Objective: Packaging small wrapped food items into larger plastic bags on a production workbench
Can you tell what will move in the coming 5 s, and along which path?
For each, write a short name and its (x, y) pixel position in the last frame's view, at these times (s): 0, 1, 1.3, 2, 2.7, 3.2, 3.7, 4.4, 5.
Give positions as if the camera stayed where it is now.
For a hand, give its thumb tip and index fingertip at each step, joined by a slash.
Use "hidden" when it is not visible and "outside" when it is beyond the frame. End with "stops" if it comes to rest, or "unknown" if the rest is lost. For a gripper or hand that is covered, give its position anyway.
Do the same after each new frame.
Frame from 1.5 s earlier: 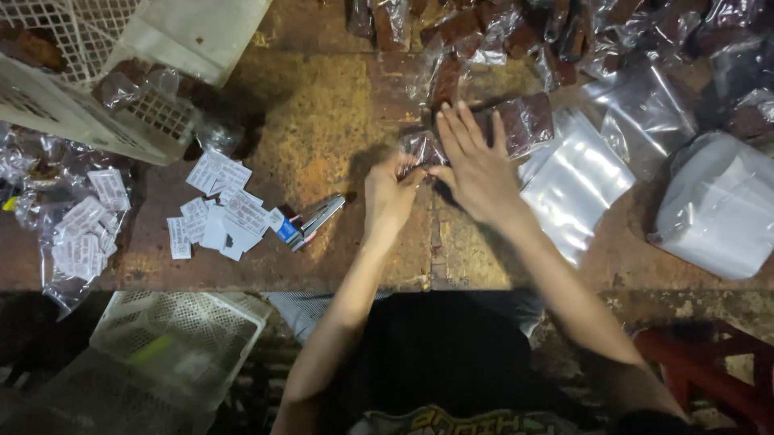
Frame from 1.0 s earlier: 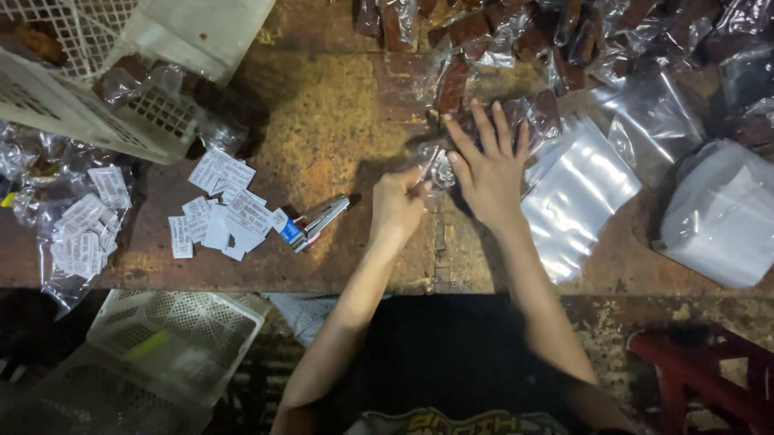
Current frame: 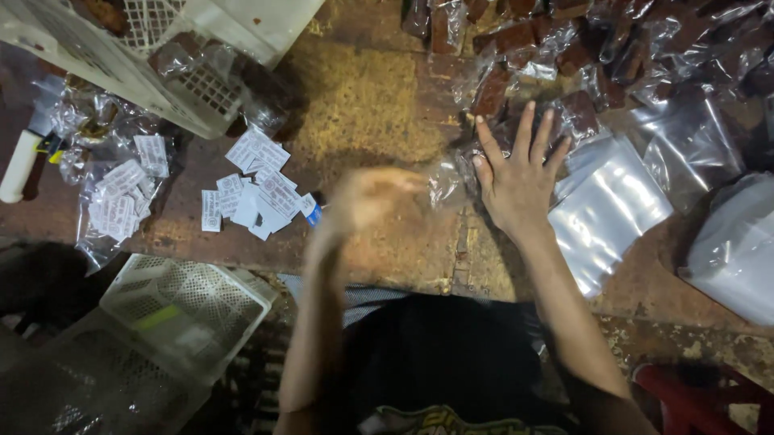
clear bag filled with brown snacks: (526, 143) (521, 146) (528, 141) (533, 142) (521, 147) (524, 146) (527, 154) (494, 187) (499, 215)
small white paper label: hidden (442, 198) (477, 177) (491, 161) (492, 160) (493, 158) (477, 169) (478, 211) (487, 247)
left hand: (390, 187)/(402, 173) (426, 216)/(422, 202) (463, 186)/(463, 176) (472, 173)/(467, 167) (475, 189)/(459, 175) (463, 192)/(464, 179) (447, 192)/(466, 176) (493, 174)/(491, 162) (493, 198)/(498, 185)
right hand: (476, 157)/(476, 120) (441, 219)/(446, 217) (452, 218)/(448, 216) (453, 213)/(457, 215) (498, 152)/(504, 138) (472, 170)/(476, 128) (467, 181)/(473, 137) (519, 173)/(510, 164) (529, 201)/(529, 187)

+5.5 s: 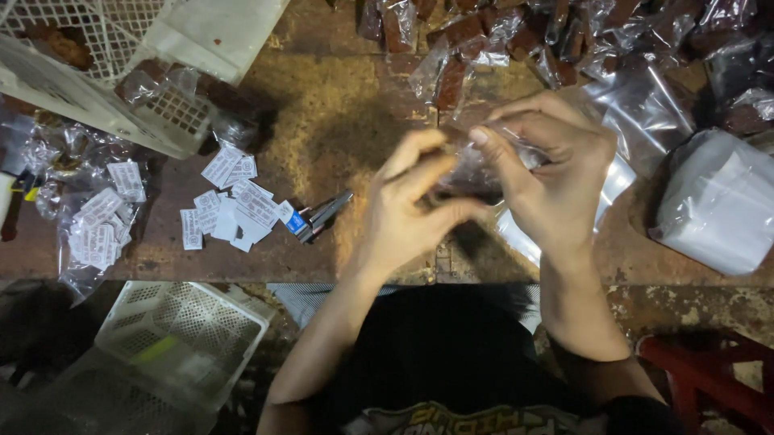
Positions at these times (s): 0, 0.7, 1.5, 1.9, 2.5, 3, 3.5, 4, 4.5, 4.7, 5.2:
clear bag filled with brown snacks: (474, 172) (480, 156) (476, 168) (480, 181) (463, 190) (449, 174) (424, 191) (423, 190) (412, 166) (427, 192) hidden
small white paper label: hidden hidden hidden hidden hidden (444, 188) hidden hidden hidden (408, 183) hidden
small metal and pink stapler: (327, 213) (327, 213) (327, 213) (327, 213) (327, 213) (330, 202) (377, 155) (372, 161) (307, 189) (272, 182) (305, 193)
left hand: (481, 206)/(457, 156) (468, 143)/(469, 139) (481, 155)/(497, 140) (477, 159)/(478, 156) (460, 170)/(457, 167) (343, 217)/(316, 199) (392, 127)/(398, 148) (389, 119)/(401, 164) (295, 139)/(313, 175) (232, 142)/(263, 172) (294, 155)/(303, 179)
right hand: (478, 123)/(482, 129) (463, 176)/(498, 148) (489, 157)/(482, 169) (477, 171)/(509, 158) (454, 192)/(487, 171) (476, 153)/(479, 154) (417, 183)/(423, 179) (440, 193)/(437, 176) (404, 178)/(428, 166) (486, 156)/(497, 141) (575, 138)/(595, 129)

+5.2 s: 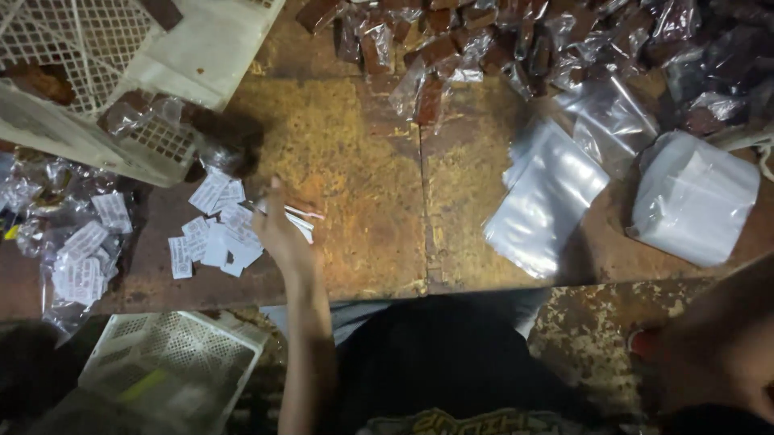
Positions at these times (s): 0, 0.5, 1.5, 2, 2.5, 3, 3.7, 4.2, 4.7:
small metal and pink stapler: (294, 219) (304, 197) (307, 212) stops
large clear plastic bag: hidden (550, 177) (558, 160) (458, 133) (450, 142) (459, 147) (470, 165) (462, 148) (462, 148)
wrapped brown snack block: (215, 126) (215, 126) (215, 126) (215, 126) (215, 126) (215, 126) (319, 154) (410, 197) (423, 205)
left hand: (281, 182)/(292, 205) (320, 194)/(298, 203) (445, 191)/(444, 209) (453, 183)/(454, 181) (438, 189)/(424, 182) (405, 209)/(393, 216) (330, 162)/(306, 119) (388, 166)/(371, 131) (423, 185)/(400, 184)
right hand: (549, 151)/(567, 141) (503, 216)/(519, 210) (598, 201)/(588, 195) (452, 231)/(465, 188) (444, 221)/(457, 220) (507, 191)/(509, 187) (432, 258)/(438, 204) (420, 188)/(428, 165) (424, 190)/(426, 193)

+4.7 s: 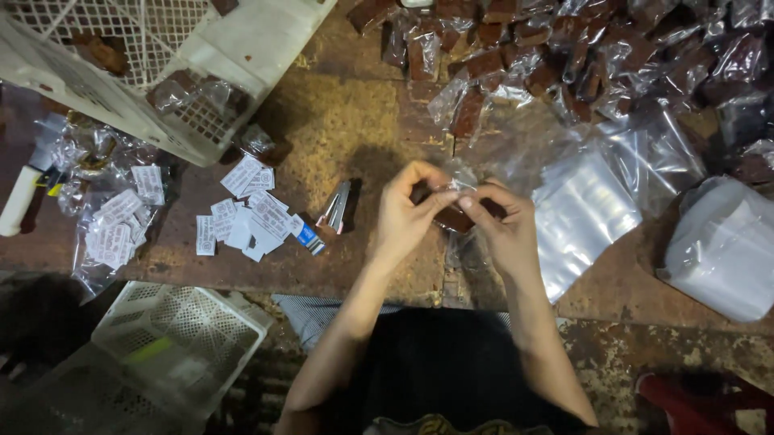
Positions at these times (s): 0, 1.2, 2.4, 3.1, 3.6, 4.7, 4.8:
small metal and pink stapler: (335, 207) (335, 207) (391, 203) (337, 197) stops
large clear plastic bag: (514, 163) (514, 163) (514, 163) (514, 163) (514, 163) (492, 157) (487, 159)
wrapped brown snack block: (457, 215) (462, 207) (434, 228) (462, 197) (442, 221) (435, 253) (426, 242)
wrapped brown snack block: (262, 144) (262, 144) (262, 144) (257, 141) (401, 214) (424, 250) (418, 240)
left hand: (458, 195)/(435, 190) (454, 186)/(455, 190) (407, 176)/(403, 202) (292, 132)/(259, 124) (391, 218)/(388, 200) (432, 272)/(432, 233) (435, 261)/(430, 227)
right hand: (458, 200)/(460, 203) (466, 203)/(484, 182) (427, 208)/(435, 198) (471, 205)/(482, 195) (456, 224)/(449, 235) (453, 209)/(452, 204) (441, 213)/(442, 208)

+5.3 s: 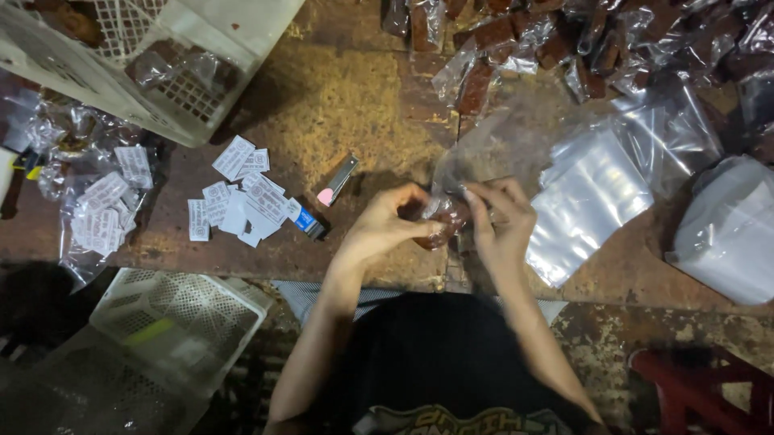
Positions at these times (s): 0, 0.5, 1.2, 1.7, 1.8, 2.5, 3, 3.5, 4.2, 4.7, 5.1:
large clear plastic bag: (496, 145) (474, 128) (480, 122) (484, 112) (487, 110) (464, 90) (504, 125) (498, 122) (508, 125) stops
wrapped brown snack block: (440, 221) (415, 196) (419, 169) (438, 158) (441, 159) (446, 150) (482, 146) stops
wrapped brown snack block: (431, 224) (409, 199) (415, 173) (432, 163) (436, 164) hidden hidden hidden hidden hidden hidden
wrapped brown snack block: (156, 64) (156, 64) (156, 64) (156, 64) (156, 64) (156, 64) (156, 64) (174, 76) (256, 101) (327, 122) (406, 176)
left hand: (444, 231)/(434, 200) (412, 172)/(402, 186) (410, 174)/(394, 191) (439, 177)/(403, 163) (443, 181)/(408, 155) (451, 173)/(463, 152) (463, 170)/(483, 135) (214, 56)/(204, 59) (375, 171)/(393, 142) (338, 134)/(330, 100) (408, 196)/(399, 161)
right hand: (468, 193)/(463, 190) (444, 204)/(441, 199) (434, 201)/(435, 200) (464, 189)/(476, 180) (468, 188)/(478, 181) (455, 197)/(465, 197) (483, 225)/(488, 232) (488, 223)/(492, 227) (482, 210)/(487, 202) (482, 202)/(484, 201) (470, 201)/(479, 199)

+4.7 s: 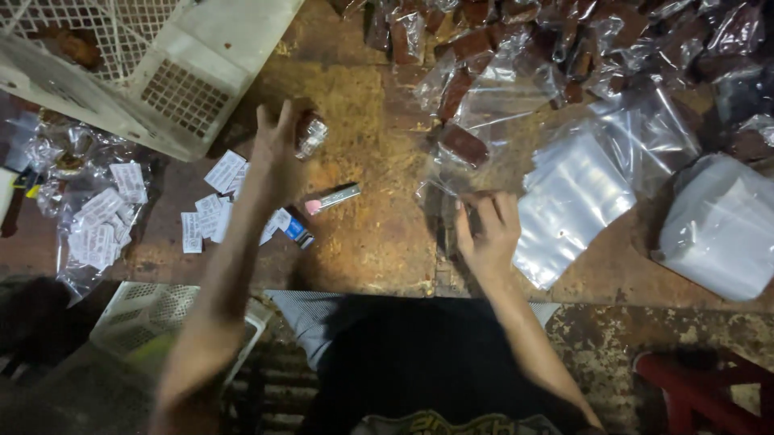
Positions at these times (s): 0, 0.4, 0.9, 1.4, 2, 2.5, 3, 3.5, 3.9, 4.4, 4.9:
wrapped brown snack block: (463, 145) (463, 145) (463, 145) (463, 145) (460, 150) (485, 126) stops
wrapped brown snack block: (305, 130) (381, 179) (384, 190) (432, 204) (441, 170) (472, 155) stops
wrapped brown snack block: hidden hidden hidden hidden hidden hidden outside outside outside (258, 41) (251, 46)
left hand: (320, 143)/(311, 110) (388, 200)/(378, 166) (389, 205)/(394, 180) (447, 221)/(428, 190) (443, 186)/(442, 195) (402, 131)/(406, 127) outside (275, 8)/outside outside (279, 81)/(286, 46) (385, 95)/(357, 86)
right hand: (461, 203)/(462, 202) (450, 203)/(457, 200) (452, 197)/(457, 196) (454, 203)/(452, 199) (442, 219)/(435, 216) (464, 221)/(473, 215) (461, 230)/(469, 229) (458, 233)/(460, 224) (459, 229)/(460, 226) (456, 221)/(461, 214) (454, 220)/(455, 218)

